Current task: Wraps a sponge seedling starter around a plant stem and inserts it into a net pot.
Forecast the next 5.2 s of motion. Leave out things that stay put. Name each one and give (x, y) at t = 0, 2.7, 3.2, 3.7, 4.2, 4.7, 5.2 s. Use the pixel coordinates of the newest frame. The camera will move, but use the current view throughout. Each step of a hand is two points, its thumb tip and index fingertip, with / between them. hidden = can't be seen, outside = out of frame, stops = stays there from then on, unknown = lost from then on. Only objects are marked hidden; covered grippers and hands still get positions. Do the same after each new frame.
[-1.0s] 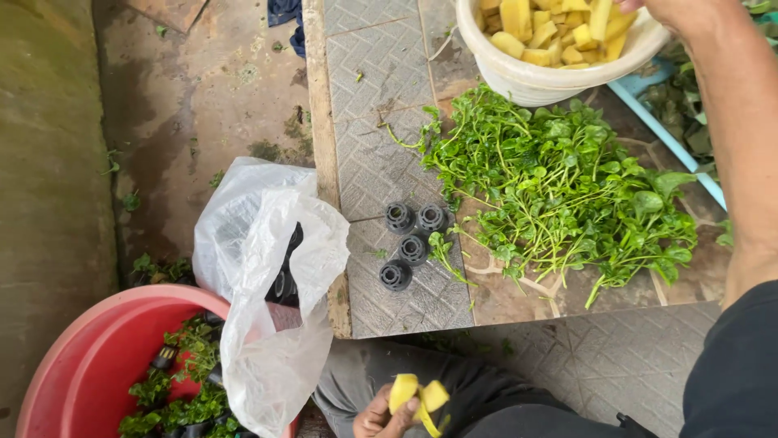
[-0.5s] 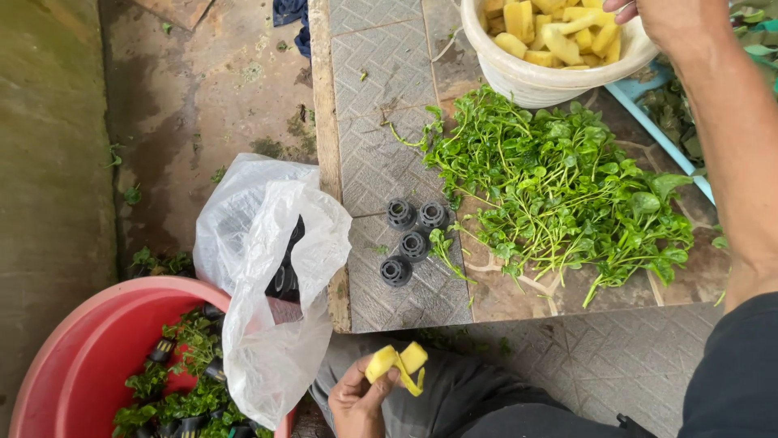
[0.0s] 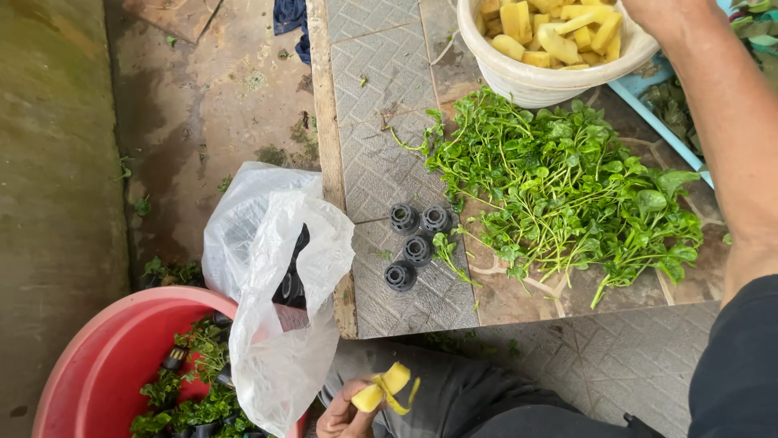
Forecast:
yellow sponge strip with wick: (383, 388) hidden hidden (385, 403) (422, 394) (411, 342) (421, 326)
bunch of green plant cuttings: (447, 254) (447, 254) (447, 254) (447, 254) (447, 254) (447, 254) (412, 282)
right hand: (603, 12)/(600, 12) (518, 41)/(512, 21) (524, 12)/outside (565, 2)/(561, 11) (413, 175)/(419, 166) (471, 302)/(474, 295) (438, 348)/(430, 335)

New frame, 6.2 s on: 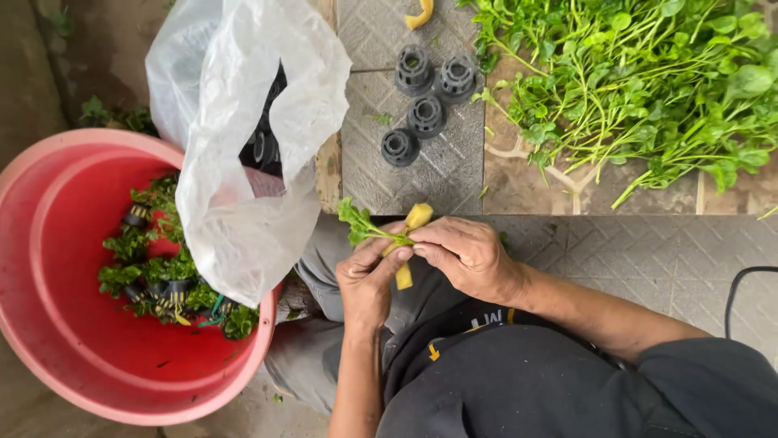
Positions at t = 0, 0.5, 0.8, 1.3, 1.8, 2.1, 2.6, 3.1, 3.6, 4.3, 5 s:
yellow sponge strip with wick: (408, 240) (409, 234) (402, 231) (403, 237) (415, 230) (417, 230) (420, 236) (426, 213) (472, 227) (475, 240) (452, 246)
bunch of green plant cuttings: (365, 225) (369, 217) (362, 216) (378, 213) (387, 195) (392, 192) (394, 200) (369, 190) (410, 236) (422, 210) (424, 187)
left hand: (407, 252)/(400, 233) (397, 237)/(398, 228) (397, 233)/(395, 223) (405, 231)/(401, 223) (414, 222)/(414, 216) (416, 220)/(410, 218) (423, 224)/(416, 216) (413, 208)/(409, 208) (458, 231)/(456, 219) (460, 230)/(461, 224) (453, 232)/(451, 226)
right hand: (421, 246)/(415, 232) (426, 239)/(418, 226) (425, 227)/(418, 210) (538, 95)/(537, 103) (498, 123)/(489, 124) (434, 210)/(427, 202) (433, 214)/(427, 204) (445, 207)/(444, 201) (558, 193)/(569, 188) (614, 213)/(620, 207) (473, 241)/(471, 228)

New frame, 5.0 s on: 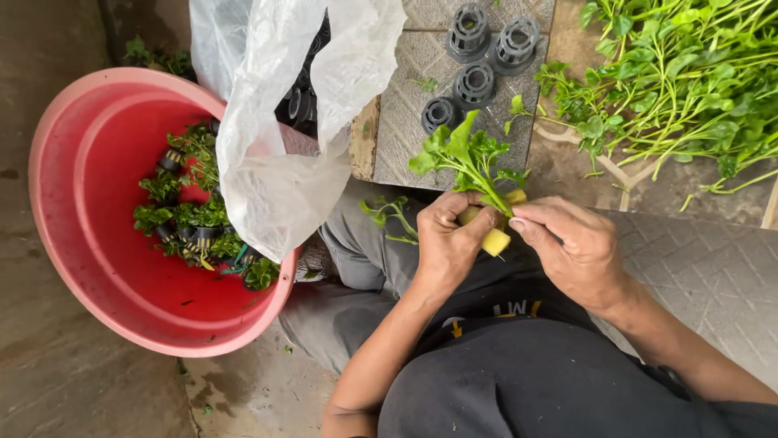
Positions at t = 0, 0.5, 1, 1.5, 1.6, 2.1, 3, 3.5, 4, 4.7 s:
yellow sponge strip with wick: (491, 226) (490, 227) (504, 225) (480, 217) (478, 218) (454, 220) (380, 264) (424, 261) (492, 252) (498, 231)
bunch of green plant cuttings: (464, 159) (467, 166) (477, 173) (426, 164) (425, 170) (388, 182) (298, 235) (363, 240) (439, 215) (455, 176)
left hand: (494, 212)/(493, 204) (493, 217)/(493, 202) (498, 210)/(495, 196) (465, 207)/(465, 195) (461, 207)/(461, 197) (440, 217)/(441, 207) (365, 263)/(360, 251) (412, 262)/(410, 255) (473, 249)/(480, 241) (491, 219)/(491, 218)
right hand: (518, 223)/(518, 209) (522, 218)/(520, 204) (525, 225)/(522, 210) (501, 221)/(501, 206) (496, 220)/(497, 204) (480, 224)/(475, 212) (446, 234)/(448, 229) (498, 210)/(499, 196) (677, 179)/(695, 172) (529, 223)/(529, 212)

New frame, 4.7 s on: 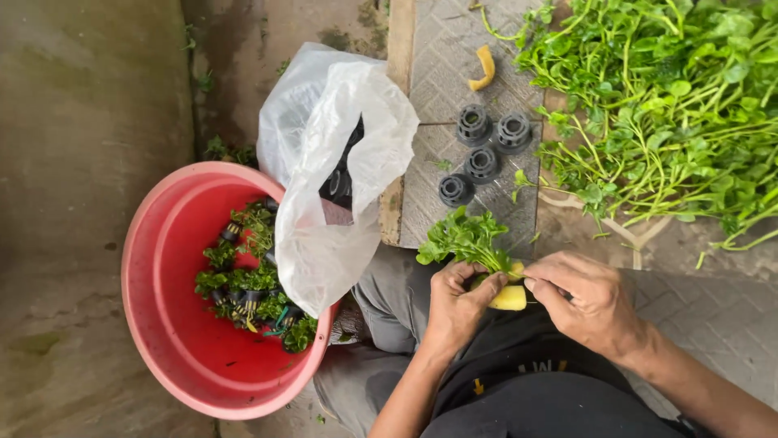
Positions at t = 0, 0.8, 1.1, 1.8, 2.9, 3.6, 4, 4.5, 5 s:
yellow sponge strip with wick: (508, 290) (506, 266) (512, 269) (497, 270) (481, 276) (435, 223) (415, 234) (436, 246) (433, 243)
curved dark yellow sponge strip: (486, 69) (486, 69) (486, 69) (486, 69) (486, 69) (486, 69) (473, 103) (465, 241) (454, 244)
bunch of green plant cuttings: (466, 241) (449, 236) (450, 243) (461, 248) (460, 232) (408, 173) (373, 190) (409, 190) (412, 189)
left hand: (503, 279)/(504, 278) (496, 264)/(497, 254) (493, 262)/(492, 249) (494, 271)/(493, 259) (472, 256)/(471, 243) (440, 232)/(434, 219) (410, 240)/(412, 230) (435, 247)/(441, 234) (436, 239)/(430, 233)
right hand: (534, 282)/(532, 272) (532, 291)/(531, 281) (523, 292)/(522, 274) (509, 263)/(507, 252) (492, 263)/(485, 242) (484, 155)/(474, 141) (484, 116)/(473, 123) (476, 232)/(457, 225) (463, 251)/(444, 245)

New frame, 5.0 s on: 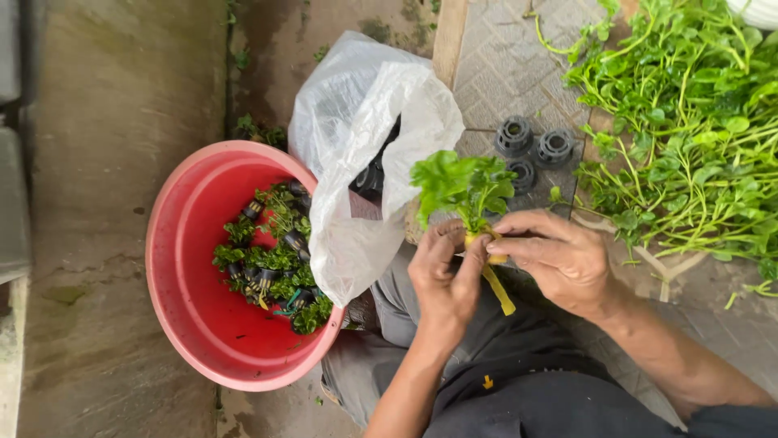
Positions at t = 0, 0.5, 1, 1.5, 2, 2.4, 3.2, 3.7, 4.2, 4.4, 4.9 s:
yellow sponge strip with wick: (479, 246) (496, 243) (511, 236) (528, 228) (563, 228) (570, 292) (680, 229) (569, 281) (534, 261) (529, 263) (554, 235)
curved dark yellow sponge strip: (494, 248) (487, 239) (509, 229) (532, 218) (584, 207) (589, 271) (695, 209) (593, 256) (558, 234) (551, 238) (577, 215)
bunch of green plant cuttings: (463, 187) (471, 201) (524, 204) (597, 197) (661, 186) (684, 261) outside (718, 242) (659, 255) (630, 254) (622, 189)
black plastic net pot: (490, 200) (490, 200) (490, 200) (490, 200) (490, 200) (490, 200) (502, 214) (510, 249) (519, 245) (520, 241) (571, 214)
left hand: (482, 242)/(475, 235) (489, 247)/(488, 230) (505, 246)/(489, 232) (507, 259)/(518, 238) (529, 271)/(521, 238) (549, 305)/(555, 287) (485, 237)/(477, 209) (470, 272)/(477, 238) (479, 272)/(481, 238) (481, 268)/(481, 237) (503, 288)/(494, 264)
right hand: (509, 258)/(493, 249) (514, 240)/(508, 227) (526, 242)/(520, 221) (541, 251)/(539, 226) (591, 237)/(597, 204) (596, 302)/(587, 261) (769, 240)/(767, 200) (623, 293)/(627, 241) (559, 284)/(572, 253) (559, 277)/(561, 251) (591, 234)/(561, 199)

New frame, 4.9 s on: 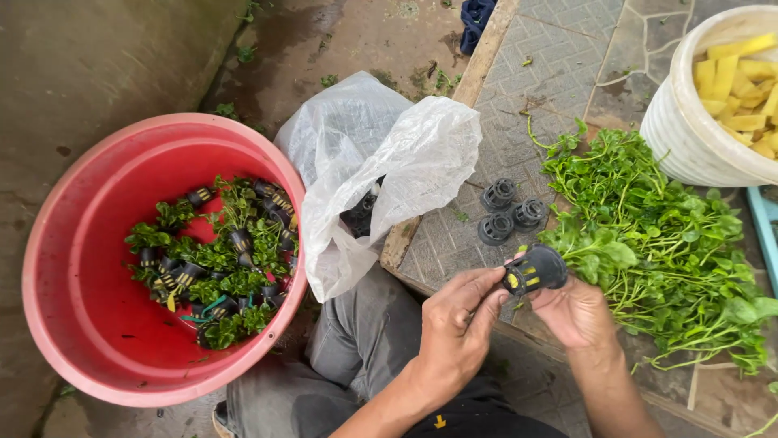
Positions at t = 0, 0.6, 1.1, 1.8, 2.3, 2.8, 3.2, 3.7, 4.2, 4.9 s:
yellow sponge strip with wick: (530, 276) (530, 276) (524, 298) (522, 312) (515, 304) (510, 286) (524, 257) (528, 263) (518, 277) (515, 271)
curved dark yellow sponge strip: (539, 273) (562, 257) (531, 297) (528, 310) (521, 302) (516, 284) (527, 253) (531, 260) (522, 276) (520, 270)
bunch of green plant cuttings: (592, 249) (615, 254) (632, 319) (635, 338) (619, 342) (592, 293) (569, 245) (585, 252) (590, 267) (586, 259)
black plastic net pot: (536, 270) (535, 272) (484, 288) (481, 289) (478, 288) (483, 285) (508, 275) (504, 277) (496, 291) (489, 280)
left hand: (504, 294)/(501, 271) (497, 290)/(498, 281) (460, 280)/(476, 260) (453, 276)/(470, 264) (449, 277)/(458, 273) (456, 279)/(462, 276) (482, 306)/(485, 297) (478, 306)/(478, 294) (465, 309)/(468, 310) (459, 301)/(458, 287)
right hand: (563, 280)/(540, 249) (569, 282)/(553, 246) (539, 319)/(541, 279) (574, 348)/(544, 305) (531, 335)/(534, 299) (523, 302)/(524, 279) (541, 272)/(534, 246) (543, 280)/(542, 249) (536, 294)/(525, 270) (532, 282)/(530, 253)

